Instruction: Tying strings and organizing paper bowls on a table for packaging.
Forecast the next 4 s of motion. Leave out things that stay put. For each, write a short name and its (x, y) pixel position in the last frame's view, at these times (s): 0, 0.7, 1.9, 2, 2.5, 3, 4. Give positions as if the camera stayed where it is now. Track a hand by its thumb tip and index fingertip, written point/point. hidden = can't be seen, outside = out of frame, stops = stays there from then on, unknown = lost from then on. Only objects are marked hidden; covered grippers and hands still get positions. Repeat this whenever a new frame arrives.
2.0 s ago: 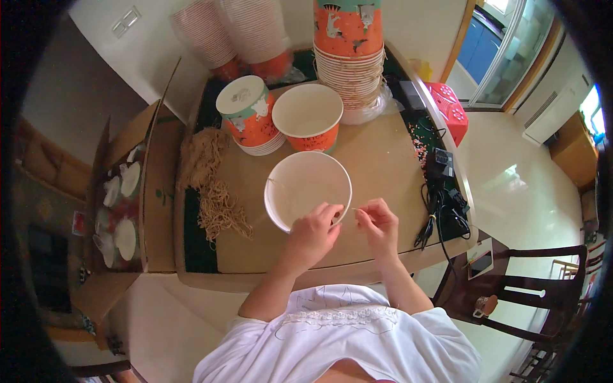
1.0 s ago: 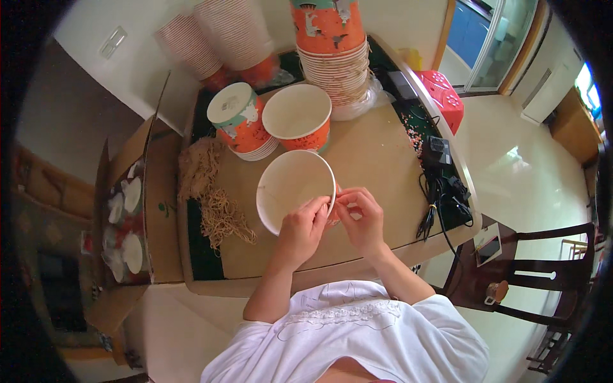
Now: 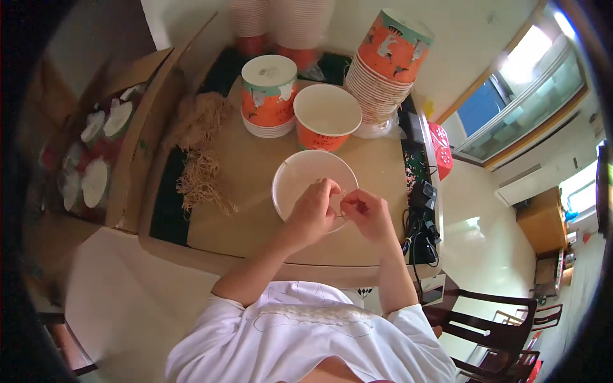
orange paper bowl with white interior: (314, 190) (315, 189) (307, 186) stops
piece of tan twine: (339, 213) (343, 200) (340, 196) (339, 196) (336, 201) stops
left hand: (336, 200)/(335, 188) (346, 215)/(341, 211) (341, 191)/(343, 201) (340, 191)/(342, 199) (331, 201)/(332, 198) stops

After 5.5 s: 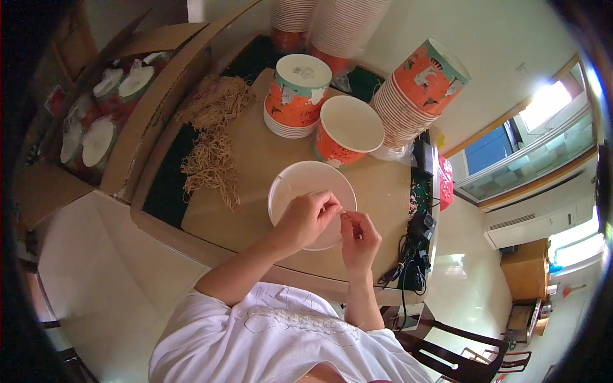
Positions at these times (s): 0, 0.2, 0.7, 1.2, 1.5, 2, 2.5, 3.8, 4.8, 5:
left hand: (336, 208)/(333, 208) (330, 198)/(326, 197) (339, 216)/(341, 203) (336, 205)/(337, 204) (329, 192)/(327, 189) (343, 215)/(342, 213) (342, 216)/(342, 214) (335, 220)/(338, 215) (336, 226)/(341, 220) (337, 226)/(340, 221)
right hand: (345, 216)/(346, 215) (345, 218)/(346, 217) (349, 220)/(350, 221) (348, 222)/(348, 222) (350, 224)/(350, 225) (349, 221)/(350, 221) (348, 220)/(350, 219) (346, 224)/(350, 222) (342, 229)/(346, 227) (342, 229)/(346, 227)

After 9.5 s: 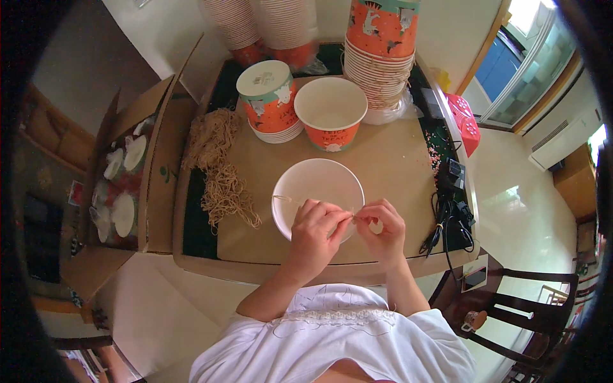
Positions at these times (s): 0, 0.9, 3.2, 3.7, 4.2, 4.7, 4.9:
left hand: (347, 222)/(348, 215) (345, 221)/(345, 216) (336, 217)/(334, 215) (344, 219)/(345, 215) (338, 215)/(337, 211) (341, 217)/(340, 212) (343, 216)/(342, 212)

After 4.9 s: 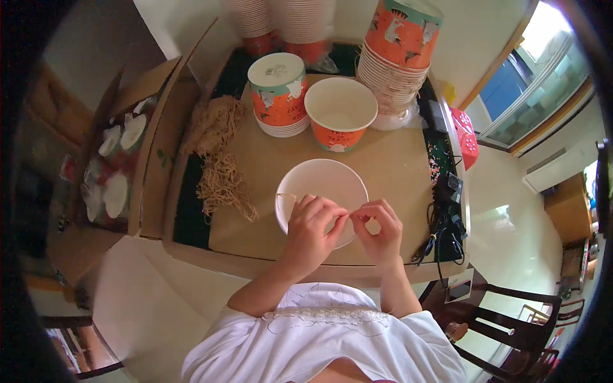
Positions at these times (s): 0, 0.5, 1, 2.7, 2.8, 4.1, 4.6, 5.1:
right hand: (355, 218)/(359, 214) (360, 215)/(361, 210) (358, 215)/(359, 211) (367, 212)/(369, 208) (364, 213)/(366, 208) (366, 216)/(366, 214) (366, 213)/(366, 211) (362, 218)/(364, 214)

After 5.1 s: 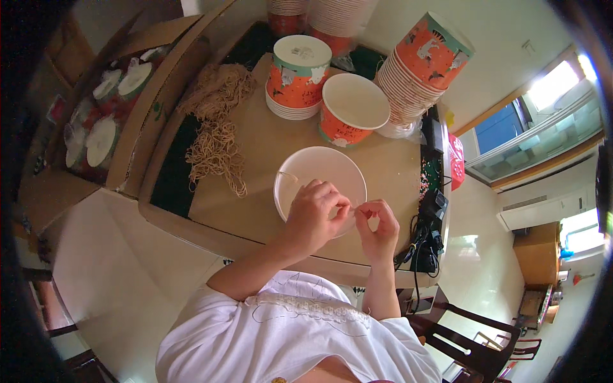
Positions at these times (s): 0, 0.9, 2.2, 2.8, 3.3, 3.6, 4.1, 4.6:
orange paper bowl with white interior: (320, 191) (319, 192) (320, 194) (331, 204) (335, 213) stops
piece of tan twine: (351, 208) (348, 200) (356, 202) (381, 199) (360, 220) (347, 223) (364, 215) (347, 252)
left hand: (344, 208)/(344, 205) (331, 198)/(330, 196) (344, 206)/(345, 196) (364, 222)/(370, 204) (350, 230)/(345, 227) (332, 228)/(336, 217) (359, 225)/(363, 210) (331, 255)/(331, 249)
right hand: (358, 214)/(361, 211) (363, 208)/(366, 207) (372, 221)/(377, 219) (397, 215)/(400, 210) (392, 199)/(380, 189) (388, 204)/(380, 196) (368, 233)/(369, 227) (365, 251)/(365, 246)

